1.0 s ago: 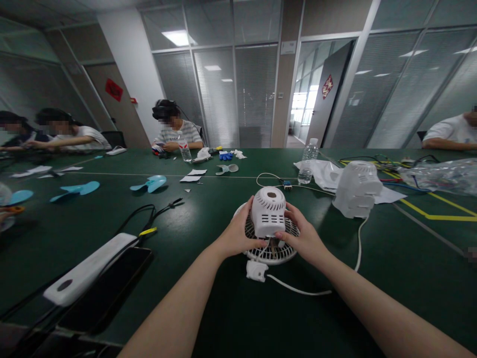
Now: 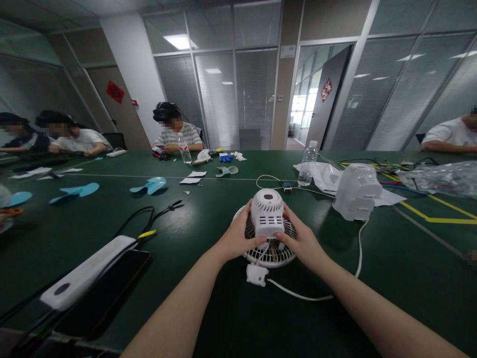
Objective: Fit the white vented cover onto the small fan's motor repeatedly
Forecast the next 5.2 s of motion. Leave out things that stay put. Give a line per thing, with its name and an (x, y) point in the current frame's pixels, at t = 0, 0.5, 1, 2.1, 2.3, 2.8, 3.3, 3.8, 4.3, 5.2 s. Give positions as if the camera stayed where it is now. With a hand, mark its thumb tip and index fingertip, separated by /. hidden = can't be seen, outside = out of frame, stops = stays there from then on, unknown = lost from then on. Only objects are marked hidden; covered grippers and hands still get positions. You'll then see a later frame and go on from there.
right hand: (276, 231)/(282, 201) (275, 231)/(281, 203) (276, 233)/(281, 205) (280, 232)/(283, 202) (281, 233)/(283, 203) (280, 240)/(282, 206) stops

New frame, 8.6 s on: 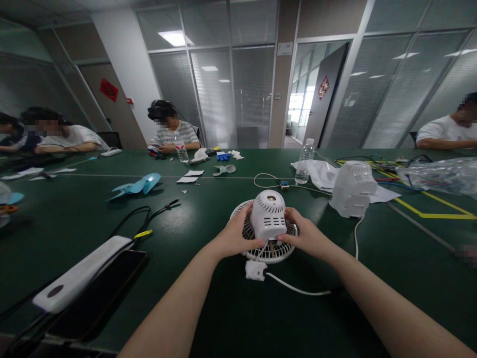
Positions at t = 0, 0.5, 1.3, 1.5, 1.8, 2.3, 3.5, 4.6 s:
small white fan grille with motor: (267, 243) (267, 242) (265, 238) (265, 238) (265, 238) (259, 249) stops
left hand: (263, 244)/(255, 202) (264, 241)/(254, 200) (251, 216)/(251, 210) (250, 217)/(250, 208) (254, 224)/(250, 202) (252, 223)/(245, 200) (258, 235)/(252, 199) (258, 241)/(256, 210)
right hand: (278, 236)/(278, 208) (274, 239)/(277, 207) (292, 218)/(288, 199) (284, 223)/(287, 198) (280, 230)/(286, 199) (280, 240)/(278, 206) (280, 233)/(277, 204) (280, 236)/(277, 207)

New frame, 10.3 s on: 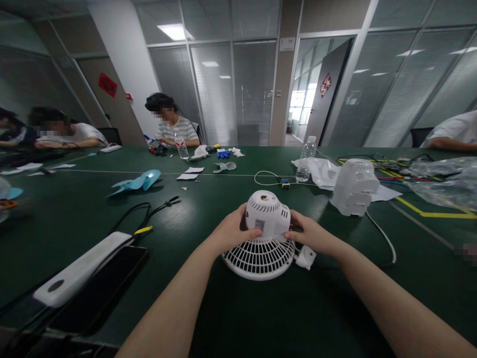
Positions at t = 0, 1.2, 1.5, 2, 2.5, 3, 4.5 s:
white vented motor cover: (267, 213) (266, 213) (267, 214) (268, 214) (273, 205) (277, 204) (267, 204)
small white fan grille with motor: (259, 247) (259, 246) (260, 247) (260, 246) (267, 232) (269, 224) (264, 228)
left hand: (260, 232)/(257, 205) (261, 232)/(258, 206) (262, 237)/(249, 194) (262, 236)/(252, 195) (258, 227)/(247, 196) (261, 226)/(257, 204) (259, 227)/(255, 206)
right hand: (282, 234)/(277, 211) (284, 230)/(275, 211) (285, 230)/(282, 201) (282, 236)/(279, 206) (283, 226)/(286, 202) (292, 218)/(291, 202) (272, 236)/(278, 205)

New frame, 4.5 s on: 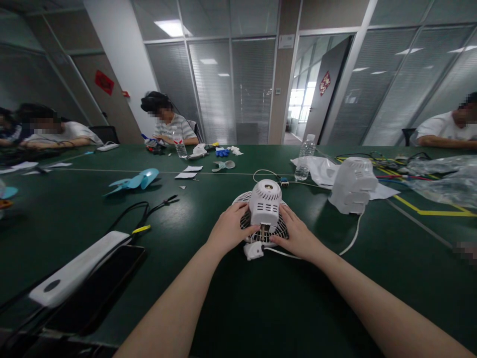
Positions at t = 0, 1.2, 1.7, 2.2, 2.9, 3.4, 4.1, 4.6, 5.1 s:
white vented motor cover: (265, 203) (357, 235) (381, 235) (411, 236) (417, 233) (425, 189) (357, 166) (337, 166) (268, 164)
small white fan grille with motor: (262, 227) (337, 255) (358, 255) (384, 256) stops
stack of white covers in plastic wrap: (353, 186) (353, 186) (353, 186) (353, 186) (353, 186) (353, 186) (353, 186) (329, 190) (261, 188)
left hand: (257, 225)/(253, 205) (230, 209)/(232, 207) stops
right hand: (270, 235)/(277, 204) (364, 266)/(360, 236) unknown

